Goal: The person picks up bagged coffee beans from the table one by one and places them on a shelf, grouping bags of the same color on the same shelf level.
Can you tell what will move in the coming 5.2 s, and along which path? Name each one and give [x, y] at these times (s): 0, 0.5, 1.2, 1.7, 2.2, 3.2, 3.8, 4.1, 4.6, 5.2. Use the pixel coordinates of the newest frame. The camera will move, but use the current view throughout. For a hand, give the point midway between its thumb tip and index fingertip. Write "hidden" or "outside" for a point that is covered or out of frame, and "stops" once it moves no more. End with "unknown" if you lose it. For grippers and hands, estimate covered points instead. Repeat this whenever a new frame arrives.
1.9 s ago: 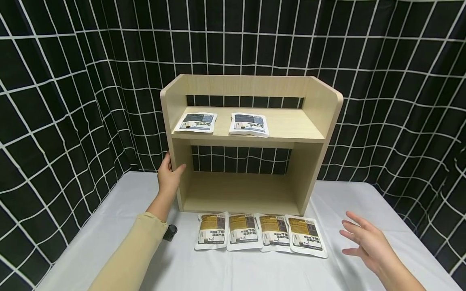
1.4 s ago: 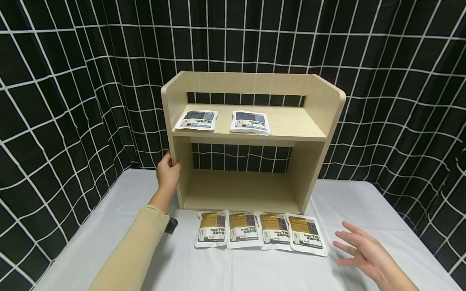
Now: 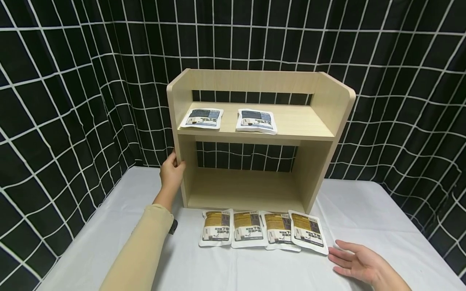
yellow and white coffee bag: [308, 231] [308, 229] [307, 226] [303, 223] [295, 216] [287, 206] [284, 200] [282, 197] stops

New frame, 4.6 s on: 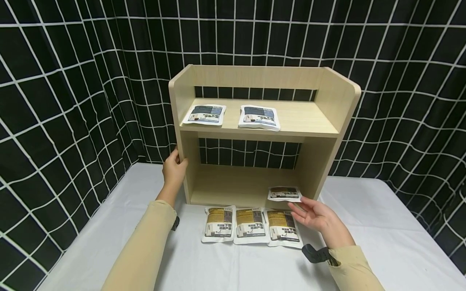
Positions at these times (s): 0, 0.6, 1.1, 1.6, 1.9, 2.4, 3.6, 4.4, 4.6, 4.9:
right hand: [303, 193] [302, 196] [306, 199] [306, 199] [308, 200] [312, 206] [315, 226] [302, 226] [301, 227] [298, 223]

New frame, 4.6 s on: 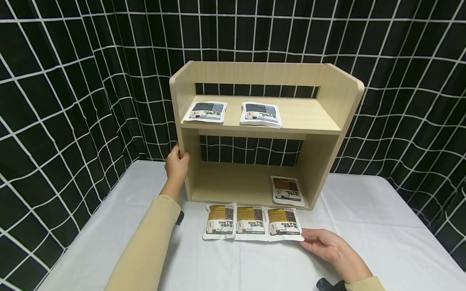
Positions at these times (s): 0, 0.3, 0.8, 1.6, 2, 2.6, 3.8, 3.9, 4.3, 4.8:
yellow and white coffee bag: [284, 224] [285, 224] [285, 223] [288, 216] [284, 210] [276, 204] [263, 191] [262, 191] [257, 189] [257, 185]
right hand: [302, 224] [299, 221] [301, 220] [304, 212] [303, 208] [295, 202] [280, 191] [279, 190] [275, 188] [273, 188]

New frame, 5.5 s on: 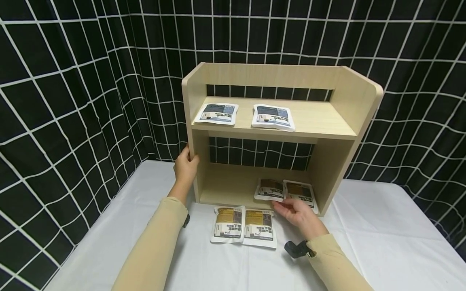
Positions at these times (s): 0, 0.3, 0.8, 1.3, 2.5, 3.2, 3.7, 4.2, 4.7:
right hand: [286, 195] [290, 197] [288, 199] [292, 206] [292, 229] [284, 229] [282, 228] stops

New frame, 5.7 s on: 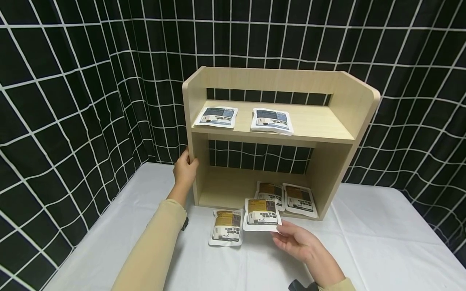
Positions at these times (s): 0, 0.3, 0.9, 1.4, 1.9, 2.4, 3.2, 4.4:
yellow and white coffee bag: [262, 215] [259, 213] [252, 206] [249, 200] [247, 195] [244, 192] stops
right hand: [280, 217] [279, 215] [274, 208] [272, 202] [268, 196] [263, 192] [262, 193] [269, 199]

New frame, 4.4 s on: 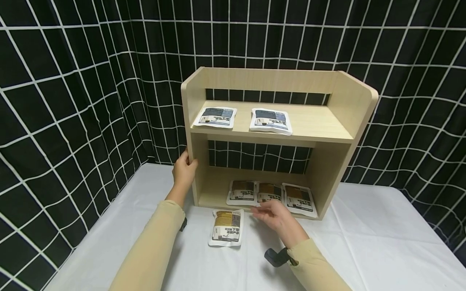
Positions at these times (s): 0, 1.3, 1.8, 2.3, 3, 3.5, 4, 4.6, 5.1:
yellow and white coffee bag: [226, 227] [226, 227] [226, 227] [225, 225] [224, 224] [224, 226] [224, 219] [228, 203] [228, 196]
right hand: [268, 199] [261, 227] [254, 230] [248, 228] [245, 226] [245, 229] [247, 222] [249, 208] [251, 200]

